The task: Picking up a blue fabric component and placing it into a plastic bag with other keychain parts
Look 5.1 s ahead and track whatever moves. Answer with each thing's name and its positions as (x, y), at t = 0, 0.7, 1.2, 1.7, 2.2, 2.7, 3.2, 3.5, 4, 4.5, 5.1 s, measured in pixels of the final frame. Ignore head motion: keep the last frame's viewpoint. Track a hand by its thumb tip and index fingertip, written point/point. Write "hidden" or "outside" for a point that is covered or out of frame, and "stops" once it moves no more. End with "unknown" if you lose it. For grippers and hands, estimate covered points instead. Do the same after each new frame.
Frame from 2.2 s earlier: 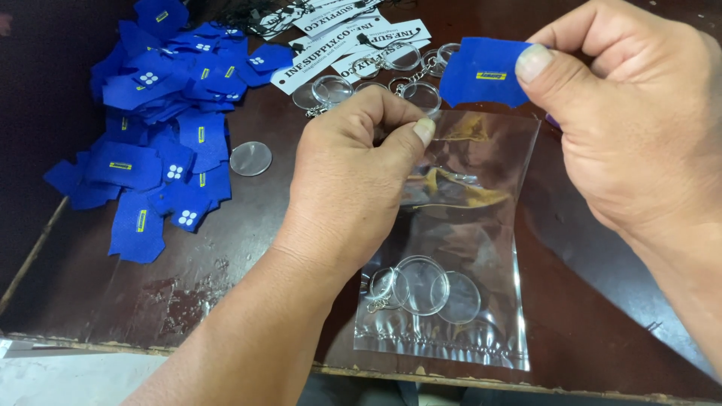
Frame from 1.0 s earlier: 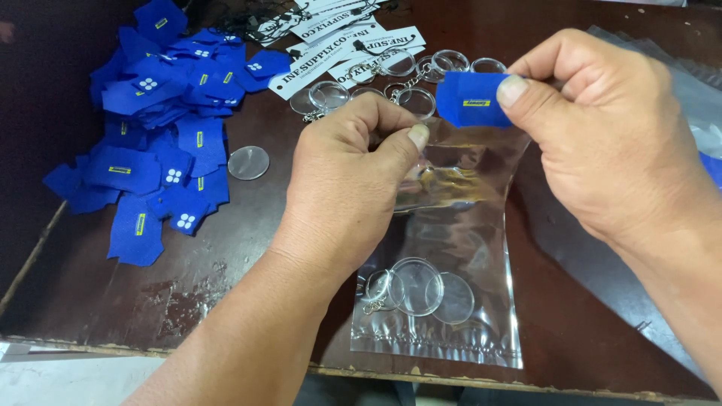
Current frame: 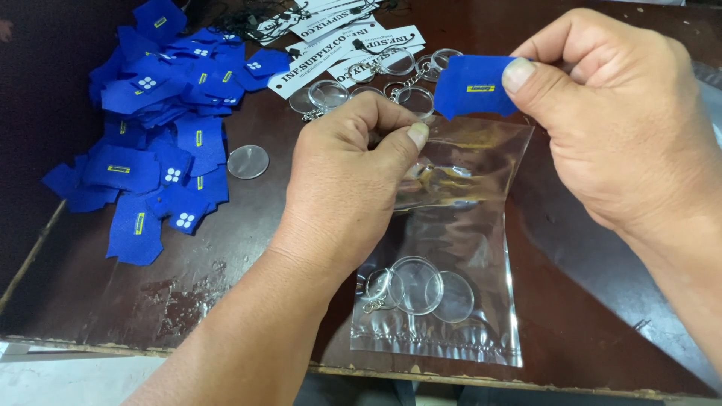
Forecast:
blue fabric piece with yellow label: (477, 87) (478, 88) (469, 109) (464, 205) (472, 260) (460, 237) (460, 236) (467, 234) (487, 200) (485, 195) (500, 186)
right hand: (509, 69)/(510, 77) (510, 72)/(511, 77) (501, 95)/(501, 106) (509, 108)/(487, 81) (483, 233)/(467, 196) (474, 226)/(467, 216) (476, 218)/(476, 210) (484, 210)/(484, 215) (512, 201)/(500, 155) (511, 190)/(511, 181) (526, 178)/(528, 173)

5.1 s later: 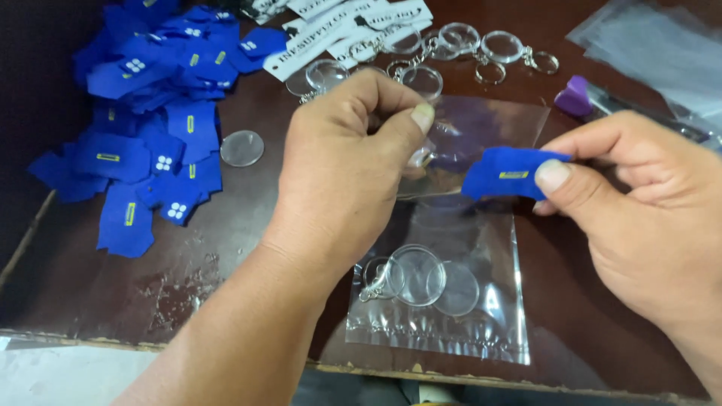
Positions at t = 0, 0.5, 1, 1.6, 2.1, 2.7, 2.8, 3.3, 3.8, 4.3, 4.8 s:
blue fabric piece with yellow label: (511, 174) (565, 124) (539, 66) (505, 88) (503, 85) (511, 79) (507, 80) (513, 79) (490, 98) (496, 95) (503, 86)
right hand: (540, 165)/(543, 159) (599, 121)/(610, 115) (577, 52)/(579, 69) (545, 70)/(554, 85) (546, 69)/(553, 96) (550, 70)/(551, 93) (541, 68)/(546, 93) (552, 65)/(551, 93) (525, 81)/(533, 103) (535, 76)/(540, 94) (542, 70)/(549, 92)

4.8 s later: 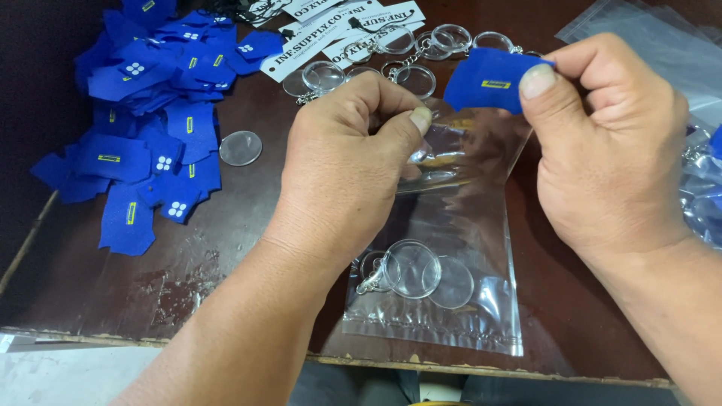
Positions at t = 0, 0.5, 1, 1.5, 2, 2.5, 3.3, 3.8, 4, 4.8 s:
blue fabric piece with yellow label: (493, 82) (487, 91) (487, 89) (499, 83) (487, 96) (502, 81) (503, 76) (495, 79) (501, 76) (480, 96)
right hand: (530, 66)/(538, 88) (524, 67)/(533, 90) (526, 66)/(534, 91) (536, 61)/(544, 88) (524, 74)/(530, 95) (541, 59)/(551, 87) (538, 63)/(545, 88) (534, 64)/(538, 90) (535, 56)/(542, 86) (519, 80)/(526, 102)

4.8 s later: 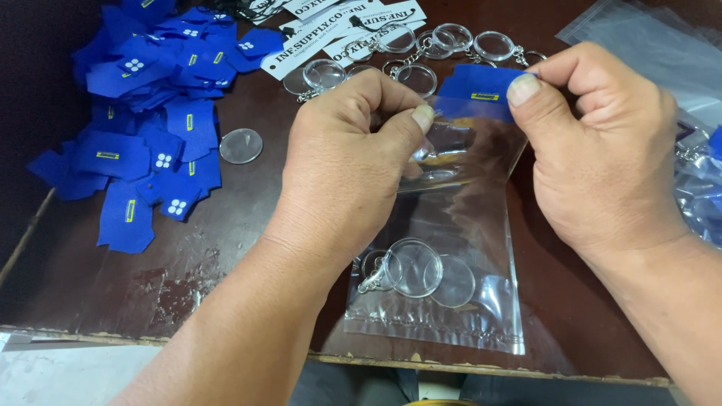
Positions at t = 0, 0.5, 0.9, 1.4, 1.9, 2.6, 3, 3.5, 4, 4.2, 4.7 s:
blue fabric piece with yellow label: (483, 95) (467, 115) (474, 106) (466, 111) (472, 106) (475, 117) (475, 132) (470, 143) stops
right hand: (521, 79)/(527, 101) (498, 102)/(495, 119) (513, 96)/(509, 109) (497, 107)/(496, 112) (504, 102)/(505, 114) (526, 83)/(504, 94) (529, 78)/(506, 93) (531, 77)/(509, 91) (529, 81)/(504, 94) (526, 83)/(506, 89) (536, 77)/(515, 83)

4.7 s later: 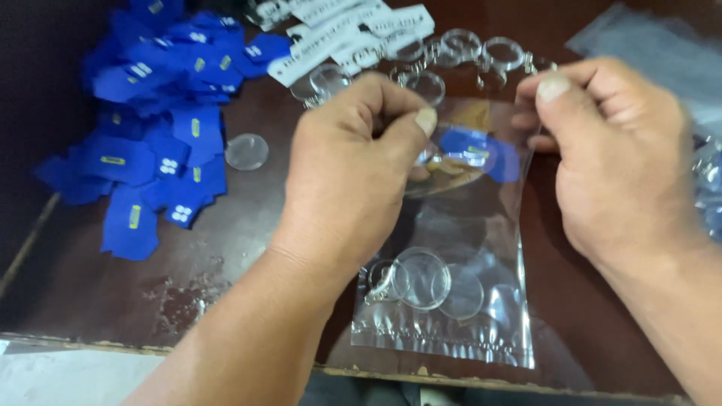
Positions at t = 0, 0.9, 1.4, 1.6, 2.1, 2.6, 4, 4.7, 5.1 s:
blue fabric piece with yellow label: (478, 153) (478, 153) (478, 153) (478, 153) (460, 150) (473, 147) (548, 113) (546, 109) (572, 70)
clear plastic bag with keychain parts: (449, 229) (450, 229) (445, 205) (446, 205) (443, 212) (448, 210) stops
left hand: (425, 115)/(430, 132) (424, 115)/(432, 133) (402, 94)/(406, 105) (405, 97)/(409, 105) (400, 99)/(407, 107) (402, 102)/(409, 110) (406, 104)/(414, 110) (409, 106)/(414, 112) (412, 112)/(419, 122)
right hand: (546, 88)/(525, 94) (555, 84)/(532, 91) (536, 101)/(521, 97) (539, 94)/(525, 109) (458, 150)/(467, 152) (476, 150)/(480, 133) (548, 121)/(557, 78) (555, 99)/(540, 86) (598, 58)/(611, 61)

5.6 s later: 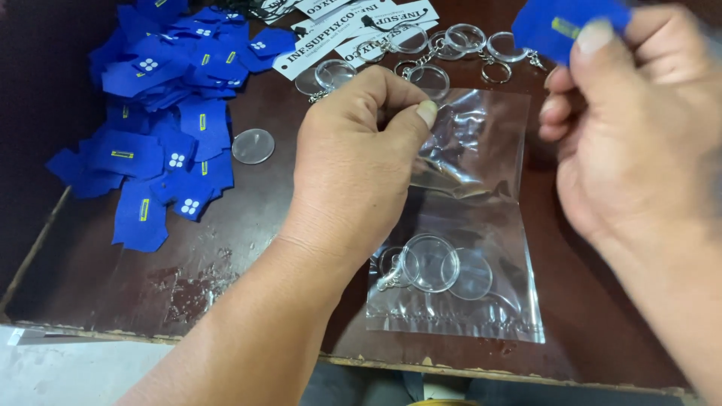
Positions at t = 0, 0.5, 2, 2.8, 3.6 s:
blue fabric piece with yellow label: (564, 25) (510, 80) (503, 88) (507, 85) (498, 91)
clear plastic bag with keychain parts: (457, 212) (455, 216) (450, 230) stops
right hand: (590, 29)/(600, 39) (527, 80)/(539, 73) (521, 79)/(521, 83) (524, 73)/(527, 84) (514, 79)/(519, 96)

